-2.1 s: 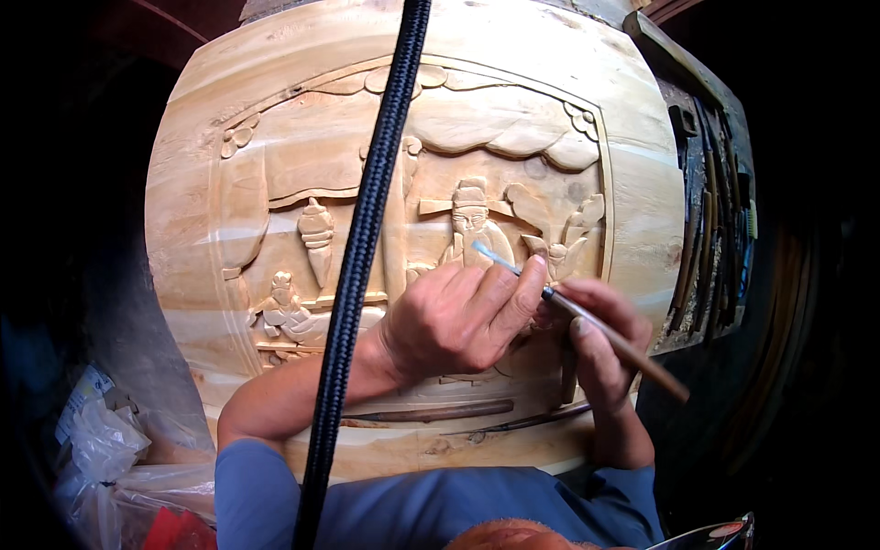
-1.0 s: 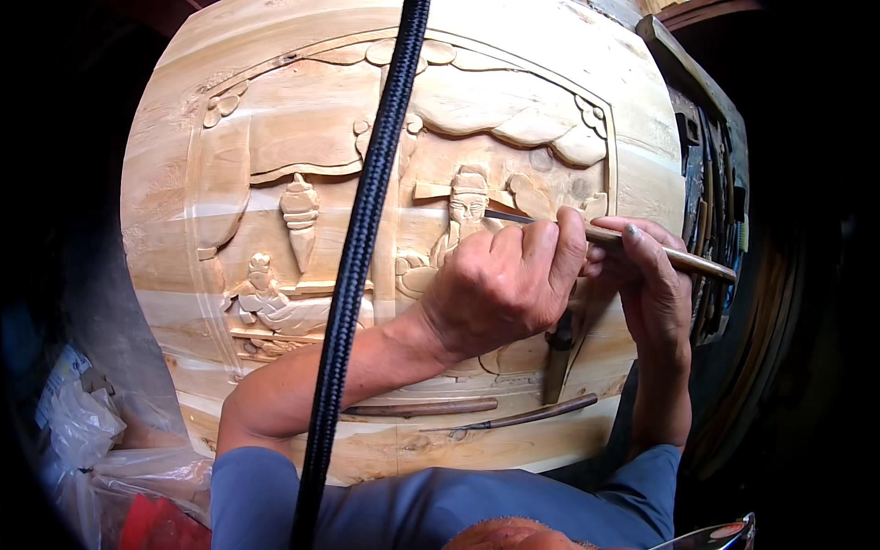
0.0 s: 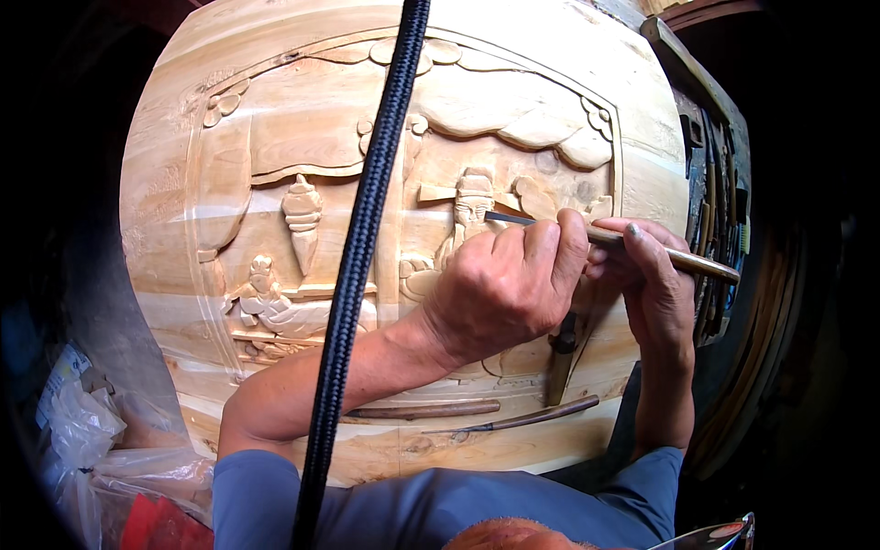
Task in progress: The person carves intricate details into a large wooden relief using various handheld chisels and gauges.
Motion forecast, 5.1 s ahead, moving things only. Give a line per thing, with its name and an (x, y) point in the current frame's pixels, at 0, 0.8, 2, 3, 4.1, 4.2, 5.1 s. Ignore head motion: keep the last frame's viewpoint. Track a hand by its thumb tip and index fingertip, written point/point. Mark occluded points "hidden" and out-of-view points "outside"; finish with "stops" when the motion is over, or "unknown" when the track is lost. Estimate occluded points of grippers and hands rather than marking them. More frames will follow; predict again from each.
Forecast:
long wooden-handled chisel: (612, 238) (617, 234) (648, 299) (451, 328) (408, 338) stops
left hand: (541, 245)/(562, 203) (539, 242)/(564, 198) (553, 276)/(583, 242) (258, 218)/(439, 217) (367, 378)/(435, 254) (374, 385)/(433, 255) (386, 398)/(430, 258)
right hand: (633, 226)/(597, 223) (637, 218)/(601, 218) (722, 302)/(646, 287) (448, 316)/(483, 274) (345, 416)/(366, 353) (349, 410)/(373, 350) (393, 365)/(387, 355)

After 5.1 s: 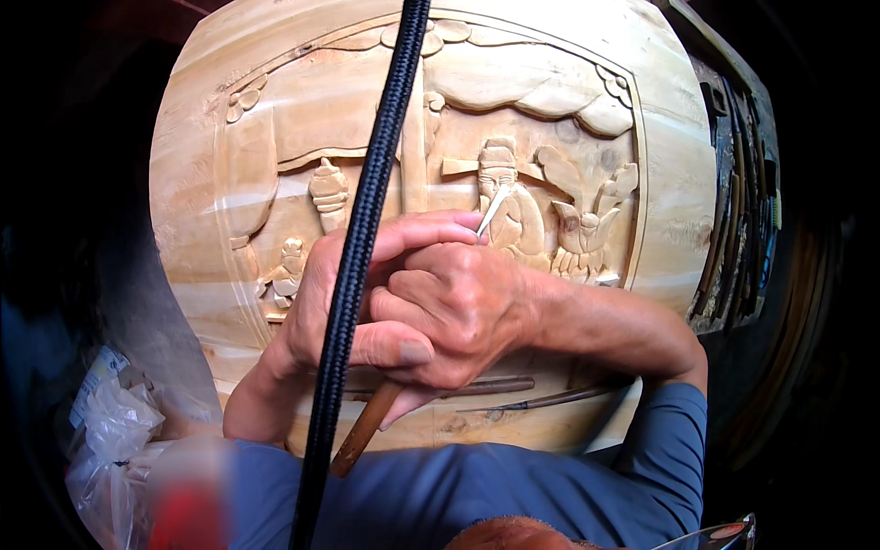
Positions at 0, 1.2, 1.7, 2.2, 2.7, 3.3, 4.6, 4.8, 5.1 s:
left hand: (411, 367)/(457, 231) (413, 351)/(457, 223) (432, 339)/(462, 223) (427, 342)/(456, 228) (424, 341)/(455, 231) (433, 325)/(457, 228) (413, 335)/(457, 229) (425, 325)/(460, 227) (419, 332)/(457, 232)
right hand: (424, 340)/(418, 330) (417, 332)/(408, 320) (401, 356)/(403, 328) (411, 343)/(416, 324) (394, 370)/(408, 330) (388, 374)/(402, 328) (385, 381)/(401, 328) stops

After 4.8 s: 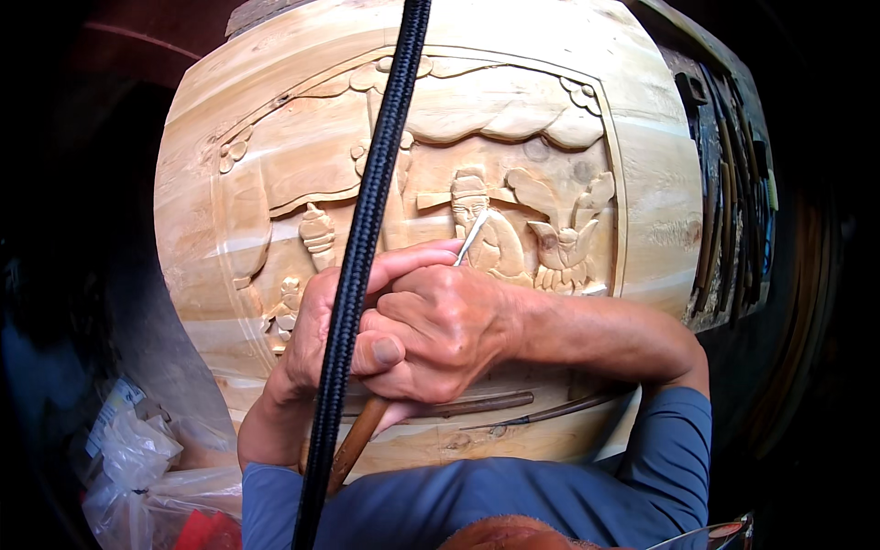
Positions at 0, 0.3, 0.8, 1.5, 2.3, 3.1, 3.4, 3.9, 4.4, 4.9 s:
long wooden-handled chisel: (418, 338) (417, 340) (415, 331) (405, 375) (742, 225) (651, 242) (651, 242) (648, 245) (649, 245) (632, 255)
left hand: (392, 354)/(441, 256) (390, 361)/(438, 261) (381, 341)/(439, 255) (337, 280)/(406, 271) (552, 368)/(574, 302) (554, 379)/(542, 202) (553, 377)/(539, 204) (550, 370)/(535, 206) (551, 371)/(535, 208) (552, 370)/(528, 210)
right hand: (380, 407)/(391, 356) (383, 406)/(395, 356) (377, 382)/(396, 346) (379, 403)/(369, 384) (774, 227)/(726, 172) (783, 226)/(644, 270) (781, 221)/(642, 266) (773, 217)/(641, 267) (771, 212)/(645, 270) (740, 217)/(611, 270)

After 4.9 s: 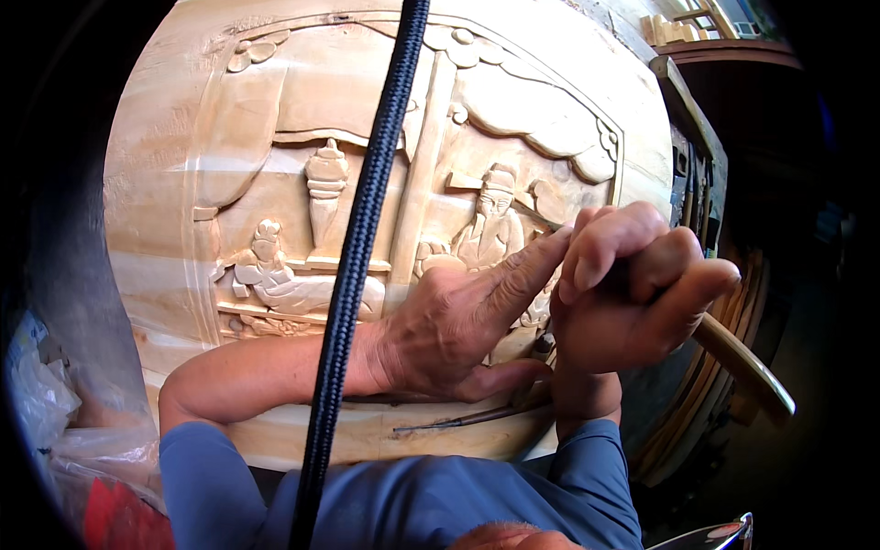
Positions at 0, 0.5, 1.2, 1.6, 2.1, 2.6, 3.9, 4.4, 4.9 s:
long wooden-handled chisel: (649, 280) (652, 365) (597, 326) (629, 324) (581, 336) (595, 295) (693, 262) (661, 226) (653, 221)
left hand: (528, 368)/(562, 220) (525, 362)/(576, 277) (518, 301)/(563, 279) (536, 364)/(524, 344) (506, 327)/(563, 303) (504, 279)/(538, 247) (499, 371)/(533, 351) (515, 335)/(552, 278) (518, 326)/(557, 262)
right hand: (744, 276)/(638, 288) (702, 408)/(630, 345) (627, 328)/(581, 304) (695, 302)/(637, 313) (610, 333)/(564, 314) (616, 315)/(597, 273) (814, 282)/(724, 281) (772, 196)/(689, 243) (769, 193)/(683, 245)

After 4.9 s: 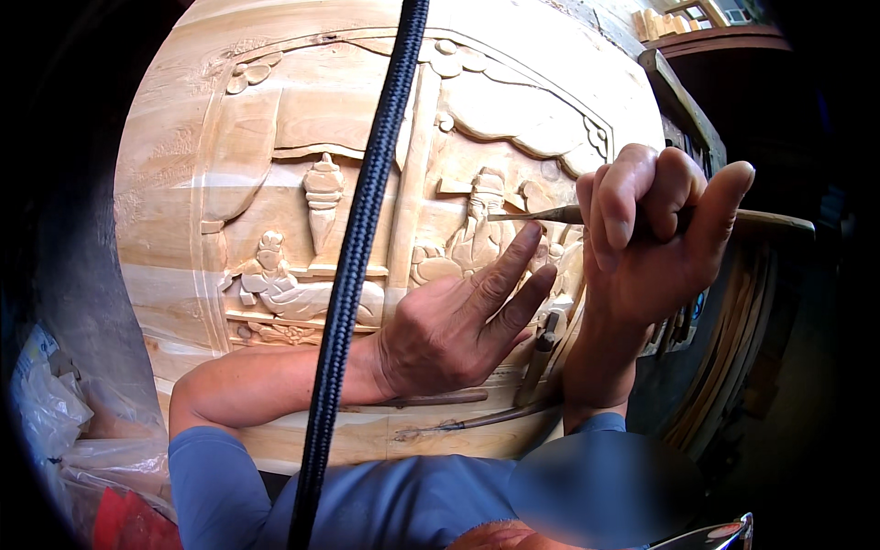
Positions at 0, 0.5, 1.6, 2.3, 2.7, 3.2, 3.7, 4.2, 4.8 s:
long wooden-handled chisel: (641, 216) (645, 200) (716, 221) (632, 194) (625, 192) (626, 194) (633, 190) (630, 179) (691, 209)
left hand: (518, 327)/(552, 262) (518, 328)/(553, 284) (522, 328)/(555, 305) (504, 308)/(531, 254) (503, 310)/(526, 250) (507, 306)/(528, 248) (519, 311)/(537, 245) (520, 309)/(530, 245) (512, 328)/(526, 298)
right hand: (758, 178)/(673, 237) (730, 122)/(654, 212) (804, 192)/(727, 238) (721, 149)/(673, 205) (714, 146)/(668, 202) (717, 146)/(669, 205) (712, 130)/(667, 201) (705, 107)/(650, 191) (786, 172)/(734, 243)

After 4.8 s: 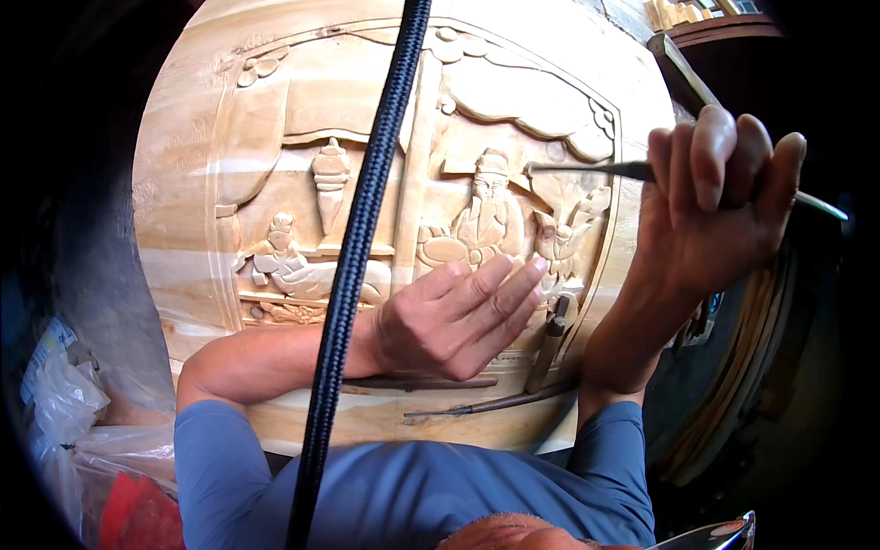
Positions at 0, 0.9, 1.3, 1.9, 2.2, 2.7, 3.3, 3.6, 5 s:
long wooden-handled chisel: (685, 177) (623, 159) (624, 155) (645, 165) (702, 77) (338, 267) (346, 263) (345, 265) (733, 236)
left hand: (514, 309)/(527, 278) (519, 291)/(527, 223) (520, 290)/(527, 220) (509, 303)/(517, 257) (512, 317)/(518, 250) (410, 350)/(404, 200) (424, 359)/(424, 204) (428, 341)/(428, 207) (491, 294)/(505, 230)
right hand: (782, 133)/(732, 211) (709, 89)/(672, 170) (706, 85)/(670, 172) (760, 116)/(690, 167) (722, 75)/(627, 67) (248, 371)/(297, 292) (262, 391)/(313, 284) (260, 395)/(317, 286) (778, 209)/(733, 234)

